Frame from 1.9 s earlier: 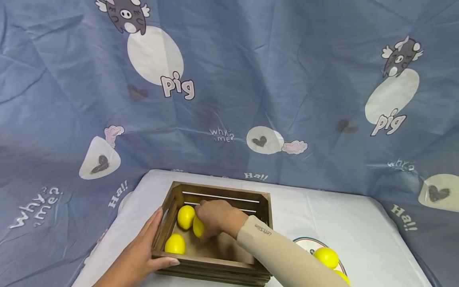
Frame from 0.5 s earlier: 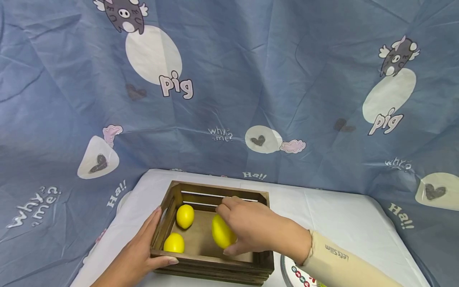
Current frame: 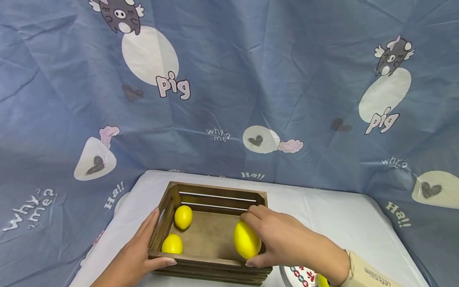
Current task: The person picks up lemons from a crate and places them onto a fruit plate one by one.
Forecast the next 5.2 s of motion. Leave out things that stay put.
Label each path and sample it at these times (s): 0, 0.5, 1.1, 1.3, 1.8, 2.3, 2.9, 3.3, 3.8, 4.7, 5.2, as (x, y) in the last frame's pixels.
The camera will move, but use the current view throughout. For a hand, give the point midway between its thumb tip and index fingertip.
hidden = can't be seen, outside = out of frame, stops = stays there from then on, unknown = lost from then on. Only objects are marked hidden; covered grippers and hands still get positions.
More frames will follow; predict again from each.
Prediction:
yellow lemon: (247, 239) (270, 243) (305, 240) (306, 240) (307, 244) (305, 246) (303, 247) (303, 247) (301, 247) (297, 248) (297, 248)
right hand: (239, 242) (261, 245) (295, 240) (298, 240) (299, 244) (296, 246) (295, 248) (295, 248) (294, 245) (286, 217) (269, 213)

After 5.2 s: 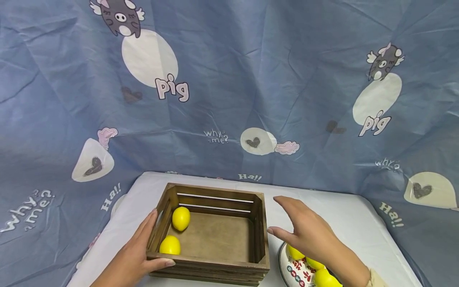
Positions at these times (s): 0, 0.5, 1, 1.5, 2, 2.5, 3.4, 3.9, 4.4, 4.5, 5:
yellow lemon: (170, 247) (170, 247) (170, 247) (170, 247) (170, 247) (169, 250) (177, 250) (179, 250) (178, 250) (177, 250) (182, 242)
right hand: (267, 213) (230, 216) (192, 225) (173, 239) (165, 247) (162, 248) (172, 251) (177, 251) (177, 251) (176, 250) (180, 245)

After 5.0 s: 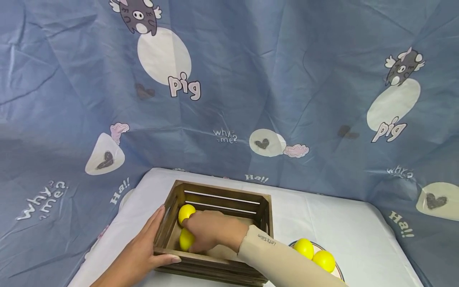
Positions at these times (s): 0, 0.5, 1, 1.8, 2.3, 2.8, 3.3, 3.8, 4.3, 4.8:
yellow lemon: (188, 239) (201, 229) (224, 233) (283, 260) (307, 276) (311, 283) (309, 282) (309, 281) stops
right hand: (185, 242) (193, 230) (215, 233) (274, 258) (295, 274) (297, 282) (297, 279) (294, 276) (296, 276) (292, 275)

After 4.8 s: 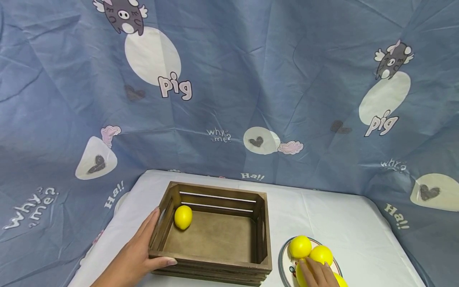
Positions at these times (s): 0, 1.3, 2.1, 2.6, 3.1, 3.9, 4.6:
yellow lemon: (184, 217) (184, 217) (184, 217) (182, 218) (181, 221) (188, 227) (204, 212)
right hand: (290, 272) (243, 228) (189, 217) (177, 222) (174, 225) (183, 231) (196, 218)

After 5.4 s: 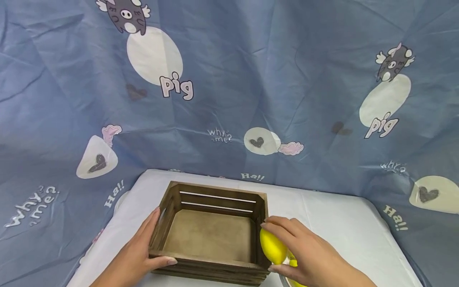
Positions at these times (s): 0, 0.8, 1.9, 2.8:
yellow lemon: (273, 245) hidden (309, 285) (310, 285)
right hand: (260, 246) outside (296, 286) (296, 283)

